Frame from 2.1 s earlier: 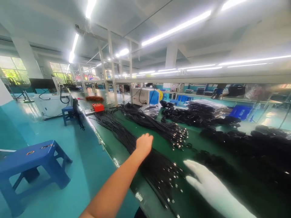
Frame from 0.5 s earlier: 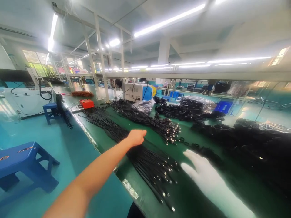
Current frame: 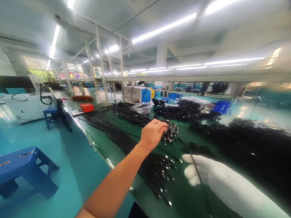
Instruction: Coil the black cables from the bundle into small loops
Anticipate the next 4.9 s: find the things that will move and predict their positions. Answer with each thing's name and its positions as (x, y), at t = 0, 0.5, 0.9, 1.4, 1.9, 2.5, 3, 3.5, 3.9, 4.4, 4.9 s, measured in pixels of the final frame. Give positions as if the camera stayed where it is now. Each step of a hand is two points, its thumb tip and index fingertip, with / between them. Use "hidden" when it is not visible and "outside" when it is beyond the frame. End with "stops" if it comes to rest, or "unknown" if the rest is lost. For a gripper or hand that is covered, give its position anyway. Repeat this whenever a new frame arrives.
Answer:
black cable with connectors: (178, 136) (207, 193) (227, 192) (226, 194) outside outside outside (232, 209) (225, 217) (222, 204) outside
left hand: (164, 127)/(166, 125) (204, 177)/(206, 186) (213, 176)/(216, 184) (200, 196)/(199, 200) outside (203, 168)/(200, 174) (224, 199)/(216, 196) (181, 170)/(181, 174) (209, 202)/(204, 201) (191, 185)/(190, 193) (199, 204)/(197, 201)
right hand: (203, 157)/(183, 158) (201, 194)/(192, 210) (221, 199)/(211, 211) outside (264, 180)/(260, 186) (264, 195)/(244, 193) (238, 208)/(209, 197) (253, 190)/(222, 175) (224, 199)/(205, 188) unknown

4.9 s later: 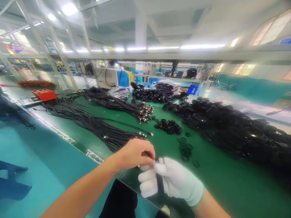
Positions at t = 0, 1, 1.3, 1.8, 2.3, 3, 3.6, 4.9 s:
black cable with connectors: (160, 180) (162, 164) (157, 171) (160, 178) (158, 172) (160, 168) (165, 170) (161, 156)
left hand: (154, 163)/(154, 161) (160, 163)/(153, 159) (156, 161)/(153, 157) (155, 159)/(153, 161) (154, 154)/(156, 156) (156, 171)/(158, 162) (157, 166)/(165, 164) (155, 151)/(163, 154)
right hand: (158, 166)/(147, 169) (159, 151)/(152, 148) (156, 161)/(146, 159) (157, 165)/(148, 170) (157, 164)/(148, 166) (160, 180)/(156, 193) (164, 185)/(157, 193) (159, 163)/(153, 145)

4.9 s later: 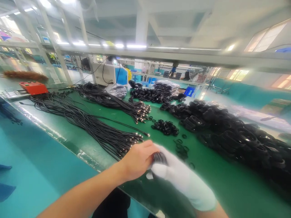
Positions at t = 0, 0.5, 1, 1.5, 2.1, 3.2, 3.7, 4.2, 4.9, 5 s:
black cable with connectors: (159, 160) (157, 163) (158, 163) (160, 162) (185, 150) (180, 154) (175, 149) (161, 156) (176, 156) (174, 156)
small black elastic band: hidden hidden hidden hidden hidden (164, 148) (159, 159) (162, 165) (167, 154) (167, 154)
left hand: (152, 154)/(161, 157) (154, 152)/(156, 151) (153, 153)/(153, 150) (152, 156)/(155, 152) (155, 144)/(156, 143) (160, 142)/(159, 148) (154, 164)/(156, 159) (160, 172)/(165, 152) (162, 150)/(164, 151) (163, 149)/(165, 147)
right hand: (157, 168)/(150, 148) (155, 162)/(147, 157) (153, 159)/(148, 162) (156, 158)/(149, 157) (181, 148)/(176, 142) (176, 158)/(170, 148) (165, 158)/(165, 144) (153, 166)/(162, 141) (175, 169)/(166, 149) (173, 169)/(164, 148)

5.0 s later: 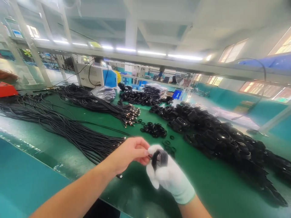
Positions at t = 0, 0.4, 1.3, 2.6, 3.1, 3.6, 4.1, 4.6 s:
black cable with connectors: (160, 160) (153, 162) (147, 157) (173, 124) hidden hidden hidden hidden
black cable with connectors: hidden hidden hidden hidden hidden hidden (80, 126) (127, 138)
left hand: (149, 154)/(151, 151) (149, 152)/(159, 152) (149, 158)/(145, 159) (140, 140)/(140, 140) (142, 150)/(142, 150) (89, 136)/(90, 137) (75, 125)/(78, 123) (110, 113)/(115, 112)
right hand: (158, 173)/(150, 152) (160, 156)/(143, 158) (145, 163)/(143, 153) (170, 127)/(172, 122) unknown

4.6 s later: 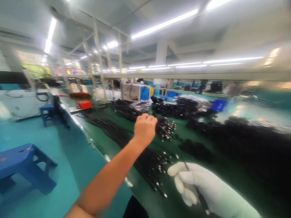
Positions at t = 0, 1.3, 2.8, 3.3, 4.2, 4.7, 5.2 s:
black cable with connectors: (180, 154) (208, 189) (220, 207) (214, 198) (215, 190) (201, 211) (215, 186)
left hand: (160, 127)/(163, 126) (189, 201)/(189, 205) (195, 171)/(195, 177) (203, 198)/(196, 199) (200, 199)/(195, 203) (189, 180)/(190, 186) (191, 188)/(188, 195)
right hand: (179, 173)/(170, 172) (240, 162)/(233, 160) (235, 201)/(199, 178) (211, 182)/(197, 172) (217, 175)/(204, 167) (203, 200)/(195, 193) (222, 169)/(209, 159)

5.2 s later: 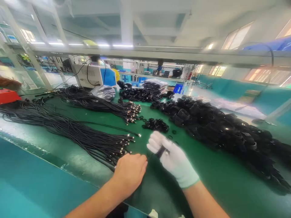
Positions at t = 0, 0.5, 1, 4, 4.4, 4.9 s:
black cable with connectors: (161, 152) (145, 170) (145, 178) (155, 187) (139, 204) (153, 173)
left hand: (144, 161)/(142, 167) (143, 165)/(138, 161) (141, 155)/(141, 159) unknown
right hand: (165, 138)/(158, 132) (142, 162)/(136, 159) (142, 167)/(136, 170) (156, 161)/(137, 153) (138, 194)/(117, 193) (155, 160)/(151, 158)

